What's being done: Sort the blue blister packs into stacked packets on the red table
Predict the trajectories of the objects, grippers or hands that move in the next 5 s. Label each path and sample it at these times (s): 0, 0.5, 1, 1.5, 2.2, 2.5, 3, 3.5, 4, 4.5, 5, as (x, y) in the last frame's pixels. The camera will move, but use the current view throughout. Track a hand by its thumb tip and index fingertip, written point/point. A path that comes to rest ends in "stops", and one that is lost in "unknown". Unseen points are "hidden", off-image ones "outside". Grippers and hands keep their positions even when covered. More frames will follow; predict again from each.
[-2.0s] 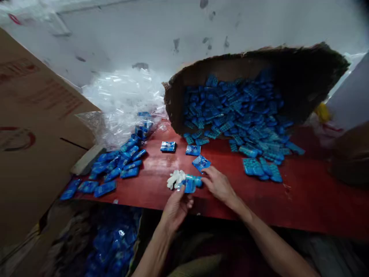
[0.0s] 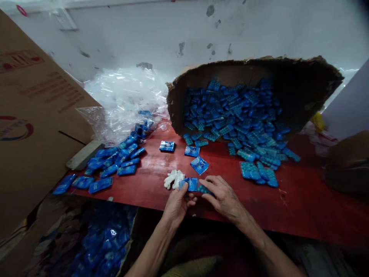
blue printed sleeve: (190, 185) (190, 184) (192, 185) (195, 186) (199, 190) (198, 190) (198, 189) (197, 189) (195, 191) (198, 194) (200, 191)
blue blister pack: (204, 189) (205, 190) (207, 191) (205, 194) (201, 191) (199, 190) (199, 189) (199, 190) (197, 192) (199, 196) (200, 192)
left hand: (189, 183)/(191, 187) (188, 183)/(189, 184) (195, 184)/(196, 183) (198, 189)/(202, 189) (200, 191)/(207, 194) (201, 190)/(207, 195) (200, 190)/(204, 192) (198, 188)/(205, 196) (197, 188)/(200, 190) (201, 189)/(205, 192) (203, 196)/(206, 191)
right hand: (205, 194)/(198, 181) (205, 196)/(199, 183) (202, 197)/(200, 180) (209, 201)/(204, 179) (204, 197)/(202, 180) (205, 191)/(202, 182) (204, 195)/(204, 177) (205, 192)/(204, 179) (202, 200)/(202, 182) (201, 208)/(200, 185) (209, 199)/(203, 183)

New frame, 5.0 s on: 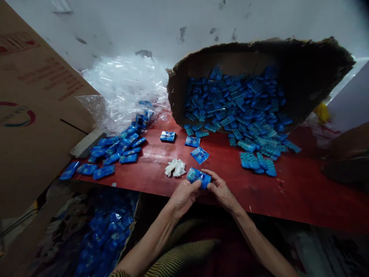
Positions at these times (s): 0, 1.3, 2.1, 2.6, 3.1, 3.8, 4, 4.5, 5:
blue printed sleeve: (199, 178) (173, 167) (139, 153) stops
blue blister pack: (199, 178) (172, 166) hidden hidden hidden hidden hidden hidden hidden
blue printed sleeve: (200, 155) (200, 155) (193, 160) (192, 162) (192, 160) (194, 171) (195, 175) (199, 175) (195, 176)
blue blister pack: hidden hidden hidden hidden hidden (251, 162) (251, 162) (251, 162) (239, 161)
blue blister pack: (245, 160) (245, 160) (245, 160) (245, 160) (245, 160) (245, 160) (245, 160) (245, 160) (227, 163)
left hand: (202, 181)/(205, 178) (175, 167)/(177, 167) (176, 168)/(171, 159) (172, 170)/(174, 166) (198, 172)/(197, 169) (194, 173)/(194, 171) (197, 175)/(198, 174) (199, 175)/(199, 177) (192, 175)/(194, 181)
right hand: (208, 185)/(202, 171) (196, 177)/(194, 169) (189, 166)/(189, 157) (191, 164)/(191, 159) (200, 156)/(199, 160) (201, 172)/(200, 167) (202, 172)/(201, 175) (218, 164)/(220, 165) (231, 161)/(230, 156)

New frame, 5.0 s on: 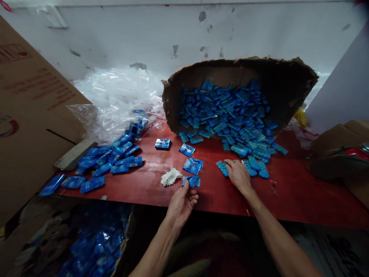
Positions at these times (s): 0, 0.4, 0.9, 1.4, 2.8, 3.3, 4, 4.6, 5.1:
blue printed sleeve: (192, 182) (194, 184) (195, 183) (195, 186) (198, 187) (198, 186) (137, 173) stops
blue blister pack: (234, 165) (212, 185) (212, 186) (209, 192) (202, 191) (199, 187) hidden hidden hidden
left hand: (188, 181)/(191, 188) (191, 182)/(194, 188) (191, 182)/(195, 186) (192, 184)/(196, 187) (200, 191)/(206, 188) (201, 190)/(206, 187) (189, 184)/(190, 184) (191, 176)/(189, 177) (189, 175)/(188, 174)
right hand: (226, 165)/(224, 161) (210, 190)/(206, 185) (209, 190)/(205, 183) (206, 194)/(203, 189) (206, 200)/(200, 177) (202, 197)/(199, 177) (197, 167)/(196, 165) (199, 168)/(198, 168) (198, 169)/(197, 168)

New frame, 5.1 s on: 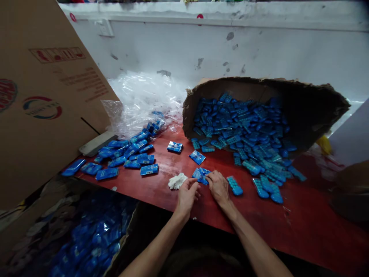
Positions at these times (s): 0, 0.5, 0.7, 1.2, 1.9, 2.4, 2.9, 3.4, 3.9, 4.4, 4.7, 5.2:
blue printed sleeve: (201, 175) (204, 175) (200, 174) (202, 175) (202, 175) (194, 179) (197, 177) (202, 185) (198, 190) stops
blue blister pack: (235, 185) (235, 185) (235, 185) (235, 185) (235, 185) (235, 185) (235, 185) (235, 185) (235, 185) (235, 185) (228, 181) (221, 194)
crumpled white cloth: (177, 182) (180, 178) (185, 183) (180, 184) stops
left hand: (199, 182)/(197, 181) (180, 182)/(181, 176) (184, 185)/(186, 182) (196, 189)/(192, 180) (201, 184)/(201, 187) (194, 188)/(194, 190) (198, 185)/(195, 184) (204, 190)/(202, 189) (203, 189)/(202, 193) stops
right hand: (207, 177)/(206, 177) (183, 181)/(182, 182) (197, 183)/(193, 178) (209, 176)/(207, 176) (207, 182)/(204, 184) (194, 181)/(191, 175) (199, 181)/(196, 180) (206, 183)/(206, 185) (204, 188)/(203, 191) (217, 180)/(214, 185) (227, 184)/(228, 178) (216, 199)/(211, 190)

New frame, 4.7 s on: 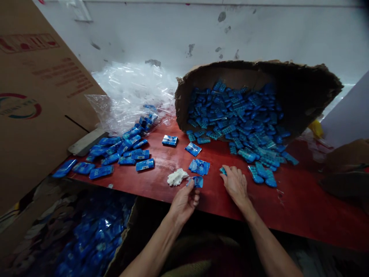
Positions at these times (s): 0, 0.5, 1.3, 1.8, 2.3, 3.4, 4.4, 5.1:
blue blister pack: (224, 171) (217, 184) (215, 191) (218, 193) (215, 192) (214, 197) (207, 184) (203, 181)
left hand: (194, 180)/(195, 186) (196, 180)/(198, 186) (195, 183)/(198, 187) (197, 183)/(197, 188) (197, 183)/(196, 189) (197, 185)/(198, 188) (199, 178)/(203, 176) (203, 180)/(209, 181)
right hand: (224, 174)/(224, 168) (212, 189)/(207, 181) (211, 196)/(206, 186) (213, 197)/(208, 189) (214, 197)/(208, 189) (210, 199)/(207, 191) (211, 187)/(209, 173) (205, 190)/(203, 170)

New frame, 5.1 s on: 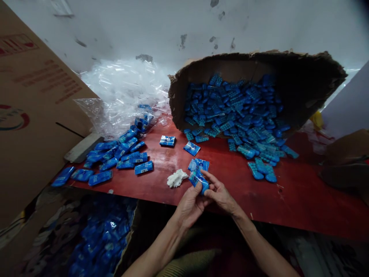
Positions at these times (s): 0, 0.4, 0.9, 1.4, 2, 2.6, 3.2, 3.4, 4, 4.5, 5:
blue printed sleeve: (199, 181) (197, 180) (137, 166) (134, 170) stops
blue printed sleeve: (199, 165) (199, 165) (197, 166) (198, 166) (199, 170) (198, 175) (197, 175) (199, 173) (206, 171) (203, 174) (205, 175)
blue blister pack: hidden hidden hidden (255, 170) (255, 170) (255, 170) (255, 170) (255, 170) (255, 170) (234, 158) (220, 178)
left hand: (202, 182)/(208, 182) (201, 184)/(207, 183) (144, 169)/(154, 167) (196, 173)/(195, 173) (198, 173)/(199, 177) (199, 173)/(198, 177) (198, 175)/(198, 179) (201, 173)/(200, 175) (205, 172)/(205, 176) (198, 174)/(201, 181) (198, 174)/(202, 181)
right hand: (204, 192)/(201, 171) (202, 191)/(199, 173) (202, 170)/(201, 161) (203, 168)/(200, 166) (204, 162)/(201, 167) (206, 165)/(203, 161) (204, 168)/(202, 164) (203, 169)/(203, 173) (227, 157)/(229, 157) (232, 163)/(231, 155) (221, 182)/(214, 173)

